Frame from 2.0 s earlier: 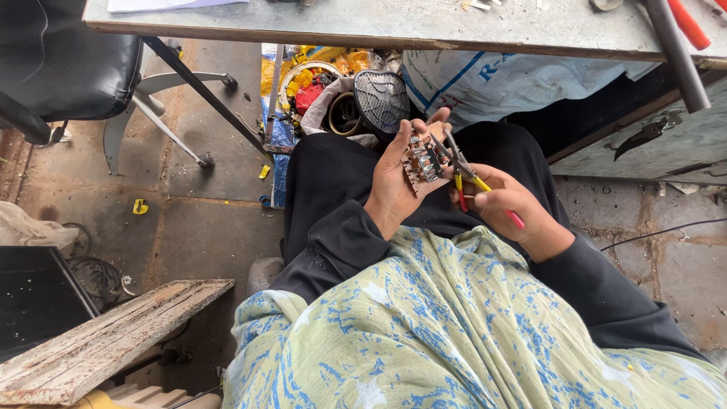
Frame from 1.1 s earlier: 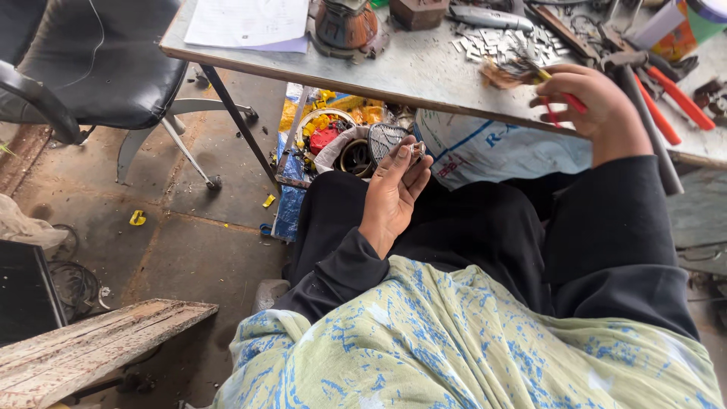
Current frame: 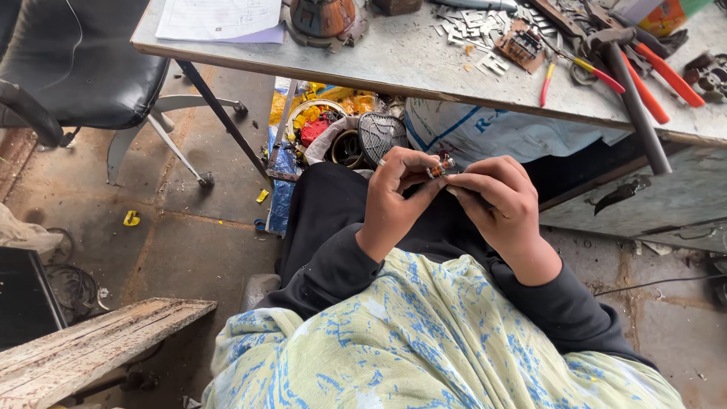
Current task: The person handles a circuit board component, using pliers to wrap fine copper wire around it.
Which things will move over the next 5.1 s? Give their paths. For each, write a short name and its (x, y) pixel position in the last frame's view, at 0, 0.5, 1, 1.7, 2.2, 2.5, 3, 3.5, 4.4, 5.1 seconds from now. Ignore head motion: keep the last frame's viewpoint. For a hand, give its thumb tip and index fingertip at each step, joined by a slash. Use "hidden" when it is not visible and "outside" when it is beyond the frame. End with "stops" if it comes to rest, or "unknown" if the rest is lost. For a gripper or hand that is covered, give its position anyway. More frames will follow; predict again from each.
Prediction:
red and yellow handled pliers: (565, 60) (565, 60) (565, 60) (565, 60) (565, 60) (565, 60) (565, 60) (565, 60) (452, 224) (449, 236)
small white bobbin with copper winding: (440, 167) (463, 193) (491, 219) (483, 240) (474, 227) (455, 192) (441, 186) (432, 178) (404, 197) (407, 198)
left hand: (441, 179)/(432, 163) (456, 200)/(461, 182) (485, 231)/(486, 228) (479, 241)/(495, 225) (464, 231)/(469, 212) (449, 196)/(450, 179) (439, 190)/(443, 170) (429, 185)/(435, 159) (405, 215)/(400, 182) (416, 222)/(403, 180)
right hand: (447, 189)/(450, 172) (465, 219)/(482, 205) (480, 243)/(497, 227) (518, 234)/(525, 226) (486, 265)/(492, 252) (469, 238)/(483, 223) (529, 87)/(600, 29) (528, 110)/(593, 64) (465, 253)/(474, 201) (455, 276)/(464, 217)

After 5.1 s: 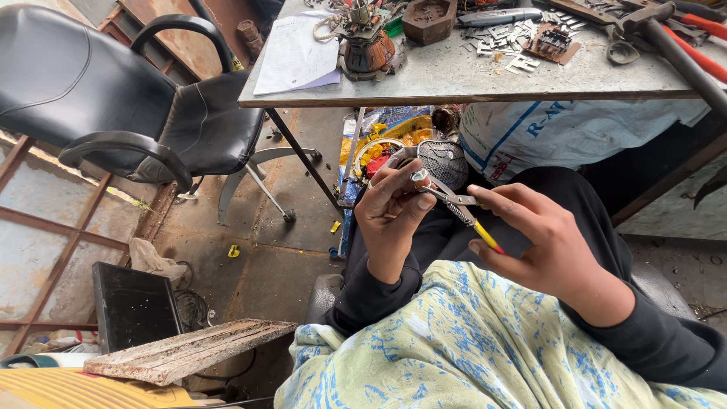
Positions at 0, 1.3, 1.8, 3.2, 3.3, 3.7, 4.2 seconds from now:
red and yellow handled pliers: (460, 207) (473, 207) (475, 208) (474, 207) (476, 209) (479, 211) (484, 211)
small white bobbin with copper winding: (420, 178) (424, 179) (425, 186) (424, 186) (423, 185) (424, 189) (432, 196)
left hand: (432, 200)/(415, 163) (437, 202)/(421, 166) (439, 202)/(426, 170) (434, 201)/(421, 169) (433, 199)/(420, 167) (435, 210)/(419, 175) (439, 208)/(432, 180)
right hand: (475, 248)/(471, 188) (497, 234)/(488, 183) (499, 238)/(483, 193) (502, 233)/(492, 190) (500, 237)/(488, 196) (495, 233)/(491, 190) (501, 235)/(491, 197)

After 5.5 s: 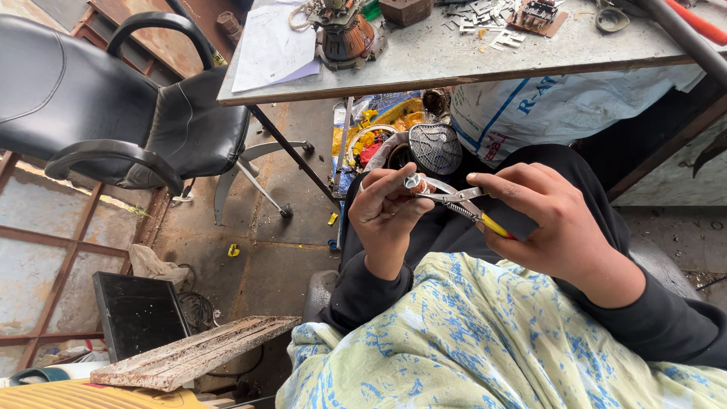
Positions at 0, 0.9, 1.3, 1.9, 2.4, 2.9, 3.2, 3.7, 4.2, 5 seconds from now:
red and yellow handled pliers: (465, 202) (461, 199) (467, 196) (462, 193) (467, 191) (463, 191) (465, 187) (508, 141) (591, 37) (595, 15)
small white bobbin with copper winding: (415, 183) (405, 175) (422, 179) (418, 175) (422, 173) (413, 170) (414, 171) (367, 149) (418, 160) (451, 175)
left hand: (429, 203)/(407, 167) (413, 193)/(400, 161) (430, 194)/(417, 160) (424, 191)/(413, 160) (427, 189)/(415, 158) (417, 184)/(410, 154) (422, 184)/(412, 157) (370, 159)/(366, 140) (416, 168)/(416, 152) (447, 183)/(454, 167)
right hand: (487, 228)/(472, 178) (477, 224)/(468, 175) (489, 221)/(479, 176) (479, 217)/(470, 173) (492, 216)/(481, 175) (476, 214)/(469, 175) (485, 205)/(477, 175) (498, 163)/(505, 126) (588, 40)/(626, 24) (466, 186)/(470, 173)

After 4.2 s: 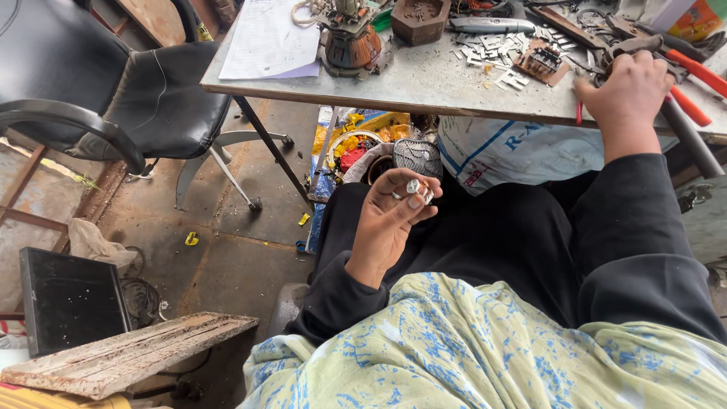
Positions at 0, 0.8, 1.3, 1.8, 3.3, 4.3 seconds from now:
red and yellow handled pliers: (586, 82) (604, 67) stops
small white bobbin with copper winding: (418, 190) (448, 209) (443, 214) (465, 235) (461, 212) (456, 212)
left hand: (416, 198)/(417, 181) (444, 216)/(452, 200) (442, 216)/(451, 206) (469, 248)/(464, 228) (461, 224)/(464, 203) (461, 222)/(466, 203)
right hand: (583, 84)/(620, 76) (462, 221)/(469, 210) (500, 210)/(492, 207) (481, 230)/(479, 222) (496, 226)/(495, 210) (482, 221)/(489, 216)

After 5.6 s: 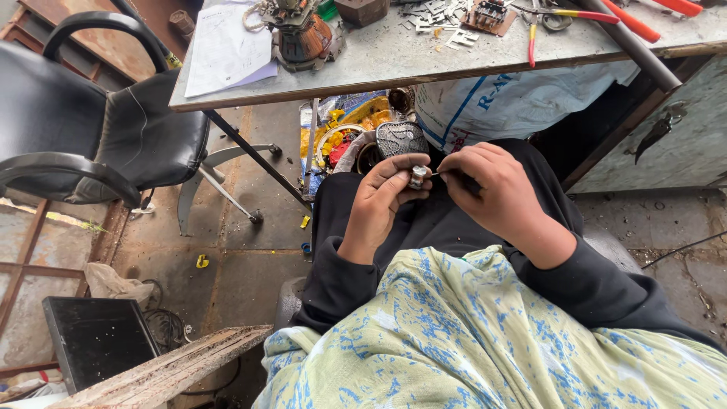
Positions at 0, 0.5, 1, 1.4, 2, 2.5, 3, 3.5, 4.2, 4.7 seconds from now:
small white bobbin with copper winding: (419, 176) (432, 178) (423, 176) (431, 194) (431, 175) (431, 182) (352, 162) (430, 189) (414, 184) (376, 172)
fine copper wire: (435, 174) (443, 168) (439, 171) (442, 179) (458, 177) (464, 178) (543, 142) (470, 161) (468, 175) (550, 110)
left hand: (406, 172)/(423, 155) (424, 188)/(425, 169) (415, 187)/(414, 163) (417, 198)/(418, 171) (425, 188)/(419, 178) (414, 190)/(414, 181) (337, 160)/(335, 154) (418, 194)/(417, 184) (396, 183)/(391, 176) (363, 175)/(358, 166)
right hand: (446, 178)/(445, 168) (455, 167)/(445, 158) (454, 179)/(445, 165) (459, 168)/(453, 170) (494, 166)/(486, 168) (542, 131)/(532, 151) outside (454, 190)/(448, 159) (574, 113)/(555, 128) unknown

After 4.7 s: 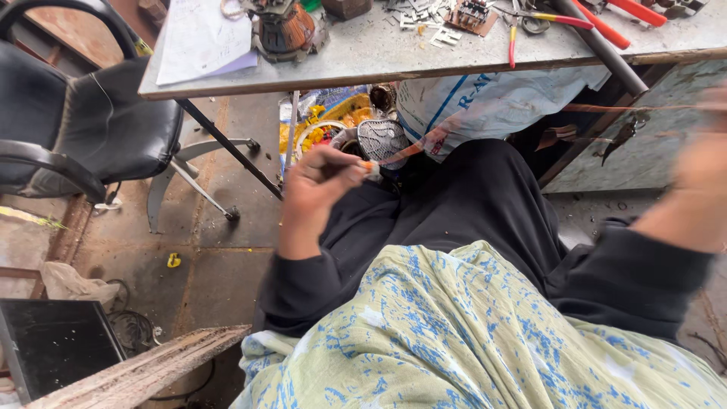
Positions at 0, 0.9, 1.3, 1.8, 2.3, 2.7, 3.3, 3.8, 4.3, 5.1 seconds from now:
small white bobbin with copper winding: (369, 168) (426, 191) (360, 166) (394, 173) (408, 157) (490, 150) (475, 168) (483, 155) (482, 164) (426, 152)
fine copper wire: (545, 109) (462, 188) (517, 154) (541, 156) (434, 182) (484, 200) (459, 206) (462, 191) (482, 190) (446, 177)
small coil base fragment: hidden hidden hidden hidden hidden (302, 162) (427, 173) (388, 42) (375, 28) (375, 28)
left hand: (355, 170)/(350, 161) (416, 196)/(414, 187) (359, 174)/(353, 166) (381, 179)/(375, 168) (399, 166)/(395, 160) (299, 160)/(297, 147) (415, 170)/(428, 152) (388, 44)/(384, 33) (471, 175)/(480, 155) (429, 165)/(424, 151)

